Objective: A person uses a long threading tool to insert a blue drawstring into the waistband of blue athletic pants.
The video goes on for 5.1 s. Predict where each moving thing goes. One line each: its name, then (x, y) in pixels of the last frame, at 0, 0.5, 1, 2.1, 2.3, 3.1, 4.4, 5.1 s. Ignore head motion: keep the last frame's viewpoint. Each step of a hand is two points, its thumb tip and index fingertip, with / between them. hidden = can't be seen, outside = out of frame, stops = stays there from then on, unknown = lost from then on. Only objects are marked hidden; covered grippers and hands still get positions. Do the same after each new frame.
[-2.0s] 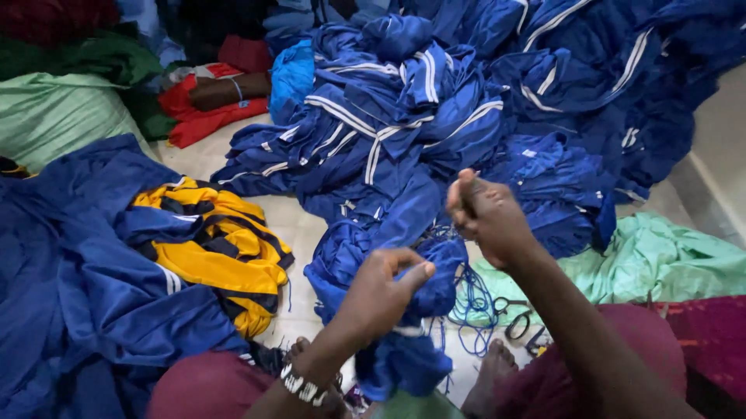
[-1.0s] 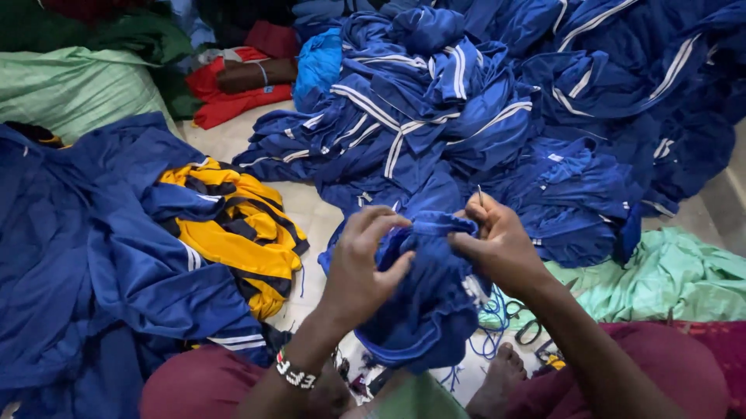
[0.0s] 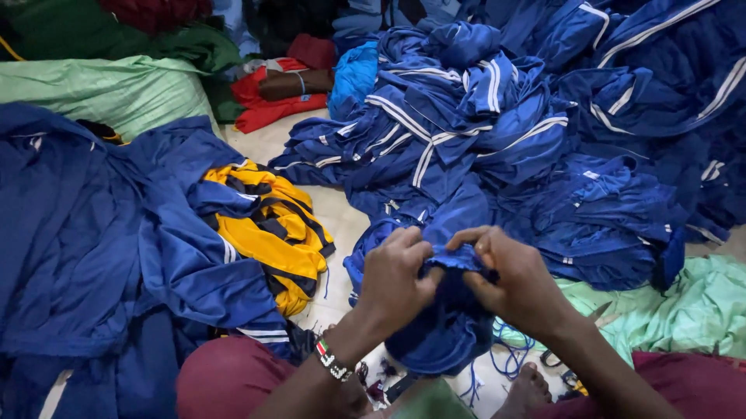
blue athletic pants with white stripes: (441, 305) (407, 274) (431, 290) (442, 284) (442, 284) (443, 275) (415, 266) (415, 266)
black-handled scissors: (583, 326) (583, 326) (583, 326) (588, 305) (588, 303) (582, 285) (434, 326) (435, 305)
long thin metal threading tool: (540, 254) (553, 270) hidden hidden hidden hidden hidden hidden
left hand: (437, 267)/(427, 260) (320, 210)/(329, 211) (332, 211)/(335, 223) (441, 223)/(443, 233) (439, 223)/(446, 231) (431, 236)/(434, 240) (378, 305)/(383, 305) (406, 302)/(413, 316)
right hand: (467, 274)/(490, 265) (530, 289)/(542, 288) (575, 327)/(605, 341) (552, 331)/(593, 353) (562, 334)/(597, 351) (569, 308)/(592, 329) (479, 351)/(490, 368) (473, 331)/(461, 342)

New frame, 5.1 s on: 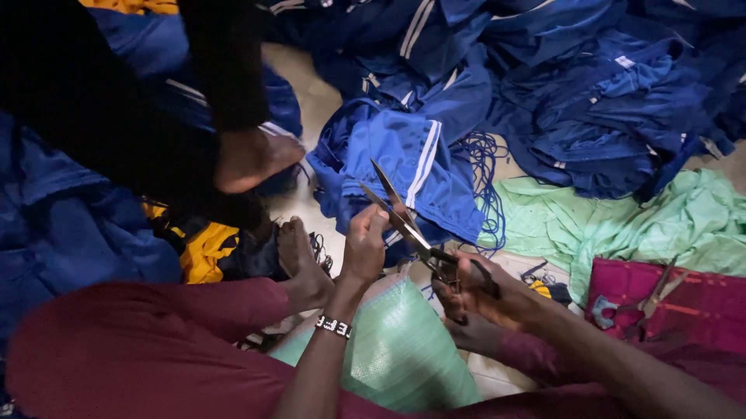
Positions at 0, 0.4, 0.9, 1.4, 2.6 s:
blue athletic pants with white stripes: (408, 172) (408, 172) (408, 172) (392, 184) (394, 188)
black-handled scissors: (422, 247) (421, 241) (532, 225) (548, 233) (539, 266)
left hand: (385, 214)/(391, 231) (404, 224)/(406, 241) (398, 251)/(390, 263) (342, 216)/(331, 196) (442, 207)/(440, 149)
right hand: (459, 261)/(441, 267) (434, 254)/(448, 270) (511, 217)/(518, 244) (519, 239)/(550, 250) (440, 188)/(463, 167)

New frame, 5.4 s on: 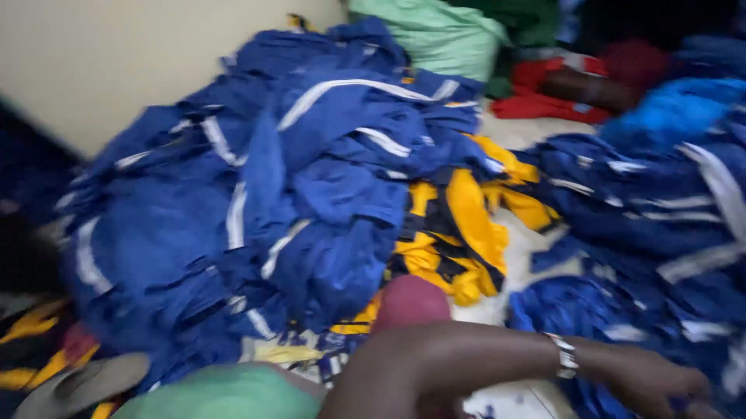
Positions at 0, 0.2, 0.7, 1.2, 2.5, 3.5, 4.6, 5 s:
long thin metal threading tool: hidden hidden hidden outside outside (743, 395) (707, 397) (704, 397)
left hand: (673, 417)/(698, 403) outside outside outside outside outside outside outside
right hand: (718, 385)/(733, 396) outside outside outside outside outside outside outside

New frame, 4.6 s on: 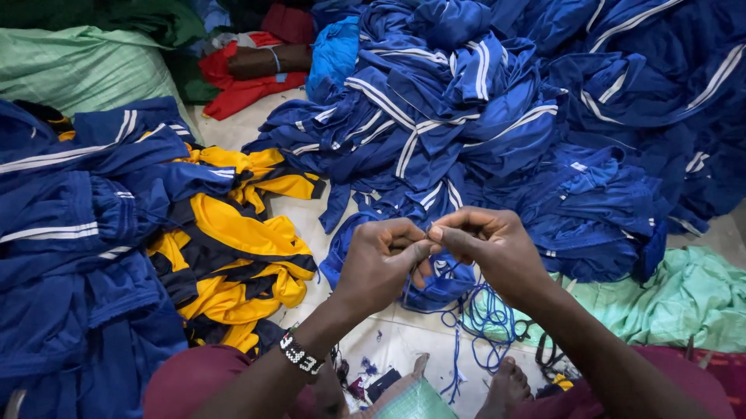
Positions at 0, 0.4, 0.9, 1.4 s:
long thin metal threading tool: (414, 268) (413, 269) (412, 277) (430, 250)
blue drawstring: (476, 291) (476, 290) (470, 298) (474, 258)
left hand: (431, 246)/(433, 252) (430, 250)/(435, 249) (425, 251)/(425, 231) (430, 250)/(440, 243)
right hand: (439, 237)/(432, 235) (436, 237)/(427, 228) (433, 243)/(430, 238) (480, 205)/(478, 207)

